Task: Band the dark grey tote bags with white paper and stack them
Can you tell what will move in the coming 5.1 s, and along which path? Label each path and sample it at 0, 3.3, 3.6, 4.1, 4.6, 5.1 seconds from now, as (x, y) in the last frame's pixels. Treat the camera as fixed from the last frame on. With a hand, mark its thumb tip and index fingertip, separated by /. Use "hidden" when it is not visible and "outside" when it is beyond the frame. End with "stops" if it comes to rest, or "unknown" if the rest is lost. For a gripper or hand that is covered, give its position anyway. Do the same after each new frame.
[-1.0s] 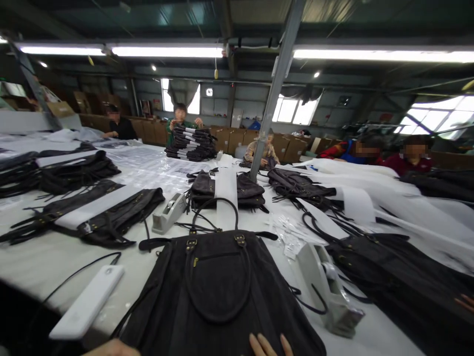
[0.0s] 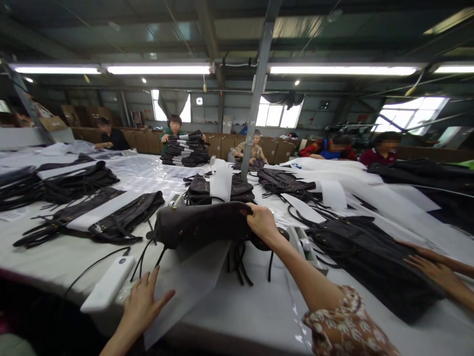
dark grey tote bag: (207, 225) (222, 242) (226, 244) (225, 247) (224, 249) (226, 251)
left hand: (170, 289)/(159, 268) (217, 200)/(219, 199) (221, 202)/(221, 205) (229, 228)/(232, 219) stops
right hand: (245, 210)/(243, 209) (241, 217)/(241, 223) (241, 222)/(241, 227) (242, 220)/(242, 225) (245, 218)/(246, 222) (245, 218)/(244, 226)

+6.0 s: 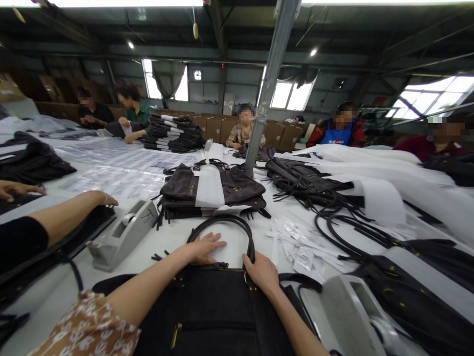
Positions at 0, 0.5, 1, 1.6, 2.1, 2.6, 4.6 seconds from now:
dark grey tote bag: (211, 314) (210, 322) (214, 320) (211, 317) (221, 306) (238, 306) (119, 342)
left hand: (215, 266)/(227, 244) (219, 266)/(221, 251) (213, 278)/(215, 267) (207, 237)/(202, 219) (242, 215)/(239, 210) (265, 223)/(244, 226) (239, 214)/(238, 223)
right hand: (247, 254)/(252, 261) (249, 257)/(253, 264) (251, 257)/(254, 264) (251, 255)/(253, 263) (266, 249)/(261, 254) (286, 251)/(278, 244) (244, 277)/(240, 236)

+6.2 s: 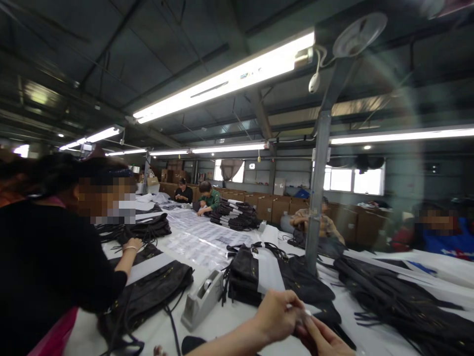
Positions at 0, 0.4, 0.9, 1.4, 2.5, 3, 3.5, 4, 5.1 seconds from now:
dark grey tote bag: (204, 347) (204, 347) outside outside outside outside outside outside outside
small white paper strip: (304, 314) (304, 310) (295, 316) (291, 292) (287, 314) stops
left hand: (303, 312)/(307, 314) (304, 307)/(305, 302) (301, 307)/(303, 308) (301, 280)/(301, 285) outside/(252, 341) outside/(255, 331) (252, 336)/(246, 317) (208, 329)/(209, 321) outside

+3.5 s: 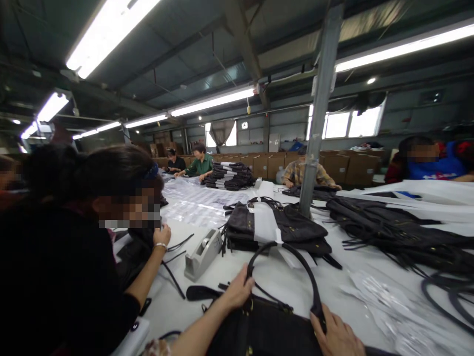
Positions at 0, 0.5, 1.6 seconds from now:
dark grey tote bag: (270, 333) outside outside
left hand: (251, 278)/(246, 262) (211, 278)/(211, 271) (234, 297)/(227, 295)

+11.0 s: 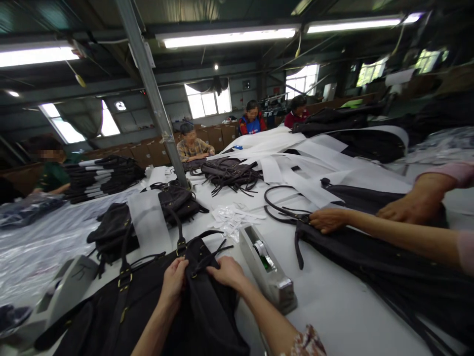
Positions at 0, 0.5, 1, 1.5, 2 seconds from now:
dark grey tote bag: (152, 311) (152, 312) (147, 340) stops
left hand: (189, 258)/(189, 259) (196, 251)/(196, 253) outside (195, 349)/(200, 347) (198, 310)/(182, 266)
right hand: (211, 270)/(217, 271) (220, 285)/(210, 275) (232, 281)/(228, 275) (220, 312)/(219, 314) unknown

